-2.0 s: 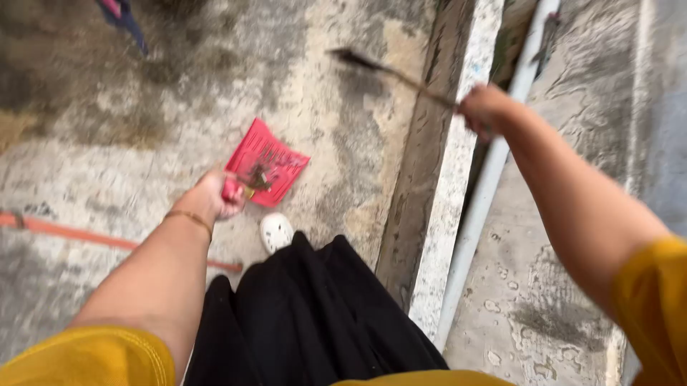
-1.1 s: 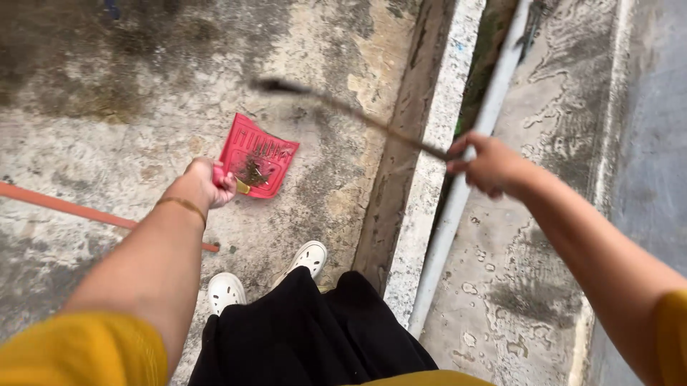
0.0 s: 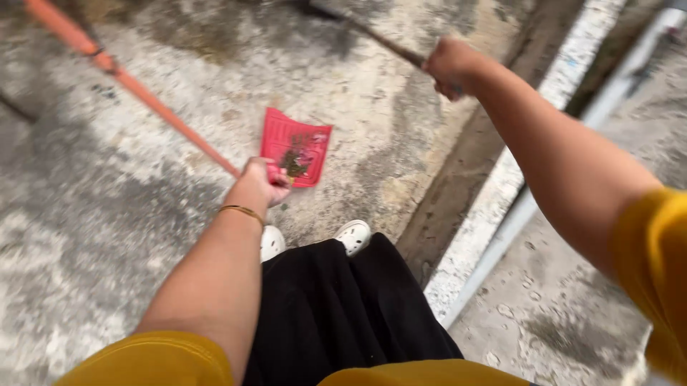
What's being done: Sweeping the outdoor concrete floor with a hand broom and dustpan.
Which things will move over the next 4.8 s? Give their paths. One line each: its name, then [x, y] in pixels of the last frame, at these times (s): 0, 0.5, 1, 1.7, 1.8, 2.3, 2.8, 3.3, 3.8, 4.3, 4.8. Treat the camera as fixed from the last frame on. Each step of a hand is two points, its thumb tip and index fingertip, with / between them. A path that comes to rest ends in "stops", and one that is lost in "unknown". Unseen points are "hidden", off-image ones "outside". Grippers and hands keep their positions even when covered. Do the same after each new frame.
red plastic dustpan: [294, 149] [289, 159] [282, 161] [283, 161] [283, 166] [283, 169] [295, 185] [312, 247] [304, 256] [284, 267] [277, 273]
black-bristled broom with wooden handle: [374, 35] [314, 106] [227, 36] [352, 123] [371, 117] [345, 160] [422, 174] [412, 210] [399, 298] [298, 225] [368, 276]
left hand: [275, 161]/[271, 166] [269, 173]/[265, 175] [269, 175]/[267, 184] [278, 177]/[279, 185] [278, 182]/[281, 188] [281, 166]/[285, 169] [276, 207]/[275, 214] [305, 249]/[302, 255] [289, 264]/[287, 274] [270, 273]/[266, 282] [261, 276]/[255, 286]
right hand: [426, 63]/[430, 76] [394, 141]/[378, 124] [300, 56]/[300, 49] [441, 164]/[436, 155] [470, 167]/[465, 157] [389, 222]/[385, 219] [482, 249]/[484, 244] [438, 264]/[438, 254] outside/[473, 374] [348, 274]/[344, 265] [418, 356]/[422, 347]

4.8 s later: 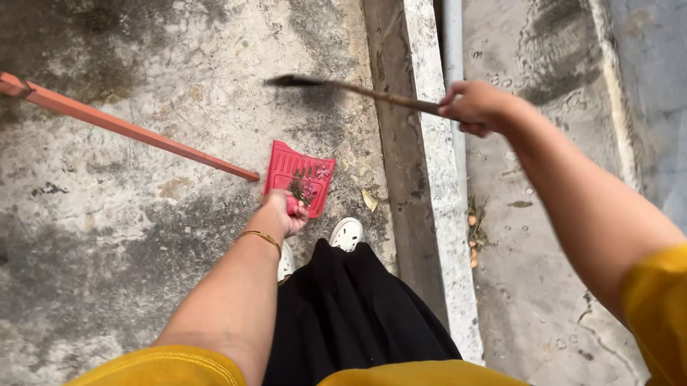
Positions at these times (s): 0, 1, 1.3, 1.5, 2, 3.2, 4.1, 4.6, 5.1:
red plastic dustpan: [299, 179] [300, 199] [305, 217] [301, 245] [273, 285] [159, 310] [189, 318] [188, 326] [180, 324]
black-bristled broom with wooden handle: [363, 92] [363, 113] [370, 189] [373, 245] [401, 344] [241, 324] outside outside [298, 365]
left hand: [290, 194]/[291, 199] [284, 214]/[287, 225] [288, 232]/[289, 241] [275, 257]/[277, 267] [236, 306]/[237, 313] [134, 329]/[133, 339] [167, 328]/[163, 338] [192, 329]/[185, 339] [159, 326]/[157, 333]
right hand: [441, 113]/[440, 111] [401, 162]/[404, 157] [405, 254]/[411, 244] [407, 318]/[412, 310] outside outside/[274, 381] outside outside outside

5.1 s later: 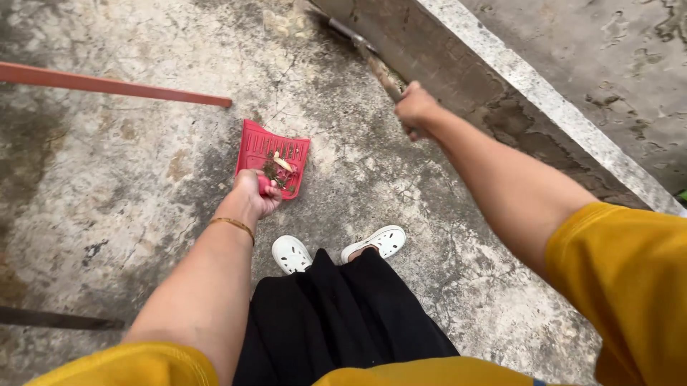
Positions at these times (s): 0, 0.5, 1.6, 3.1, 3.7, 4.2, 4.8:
red plastic dustpan: [273, 160] [265, 160] [357, 193] [283, 243] [224, 280] [239, 265] outside
black-bristled broom with wooden handle: [372, 62] [346, 150] [528, 195] [370, 208] [276, 320] [362, 228] outside
left hand: [261, 174]/[265, 178] [261, 182]/[264, 190] [345, 209]/[348, 217] [264, 260]/[267, 265] [209, 297]/[214, 305] [216, 271]/[216, 283] outside
right hand: [401, 111]/[402, 100] [441, 206]/[438, 192] [533, 217]/[526, 223] [441, 266]/[441, 254] [351, 371]/[353, 347] [457, 311]/[470, 297] outside

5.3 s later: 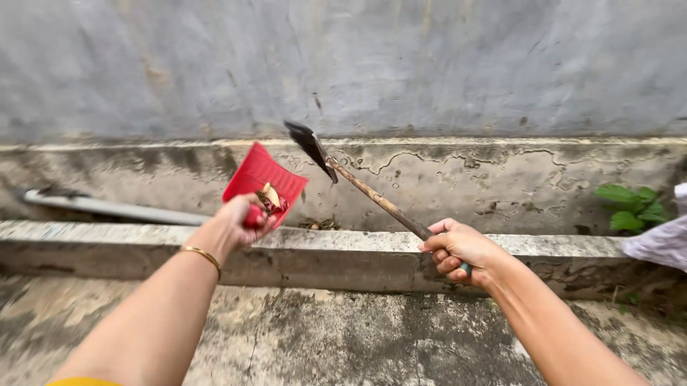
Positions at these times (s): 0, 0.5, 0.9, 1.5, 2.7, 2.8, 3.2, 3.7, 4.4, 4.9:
red plastic dustpan: [264, 187] [305, 183] [306, 159] [298, 159] outside outside outside hidden hidden hidden
black-bristled broom with wooden handle: [365, 190] [376, 176] [370, 173] [372, 161] [286, 363] outside outside hidden hidden hidden
left hand: [259, 199]/[258, 205] [292, 228]/[291, 226] [301, 215]/[279, 200] [306, 200]/[303, 206] outside outside outside unknown
right hand: [423, 246]/[431, 234] [419, 231]/[425, 220] [410, 223]/[414, 213] [419, 214]/[419, 203] [324, 350]/[325, 351] outside/[335, 382] outside unknown

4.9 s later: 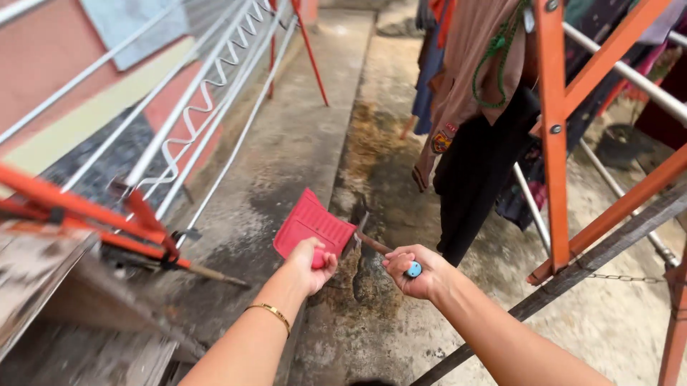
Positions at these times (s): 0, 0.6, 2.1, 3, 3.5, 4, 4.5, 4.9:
red plastic dustpan: [313, 229] [327, 138] [353, 40] [356, 17] [365, 13] [383, 6] [394, 3] [404, 7]
black-bristled broom with wooden handle: [371, 242] [364, 143] [374, 32] [375, 7] [393, 5] outside [420, 0] outside
left hand: [322, 244]/[322, 251] [335, 144]/[335, 147] [358, 41]/[356, 42] [362, 17]/[361, 17] [373, 12]/[372, 12] [386, 5]/[386, 5] [395, 3]/[397, 3] [403, 9]/[402, 8]
right hand: [390, 252]/[391, 257] [373, 149]/[374, 152] [377, 39]/[380, 37] [376, 13]/[377, 13] [394, 9]/[396, 8] [410, 9]/[411, 8] [421, 8]/[422, 6] [437, 5]/[438, 5]

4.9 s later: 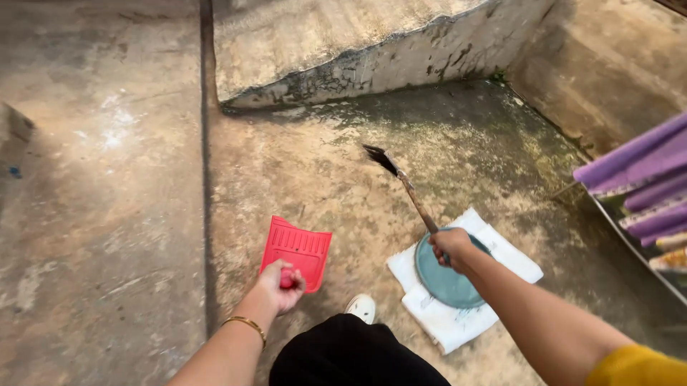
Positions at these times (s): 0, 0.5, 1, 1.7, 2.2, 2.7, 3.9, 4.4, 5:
red plastic dustpan: [295, 253] [314, 211] [314, 201] [308, 202] [284, 211] [280, 218] [291, 254] [286, 269] outside
black-bristled broom with wooden handle: [411, 194] [420, 125] [401, 158] [374, 168] [374, 150] [344, 204] [329, 151] [341, 237] [319, 238]
left hand: [292, 264]/[290, 270] [301, 218]/[299, 221] [302, 194]/[298, 193] [299, 206]/[296, 207] [268, 212]/[263, 212] [272, 223]/[270, 223] [280, 277]/[280, 282] [276, 281]/[274, 285] outside
right hand: [430, 238]/[433, 243] [437, 147]/[436, 149] [423, 189]/[423, 177] [458, 193]/[448, 182] [393, 170]/[396, 166] [431, 217]/[417, 208] [383, 153]/[377, 149] [414, 234]/[393, 233] [365, 226]/[362, 221]

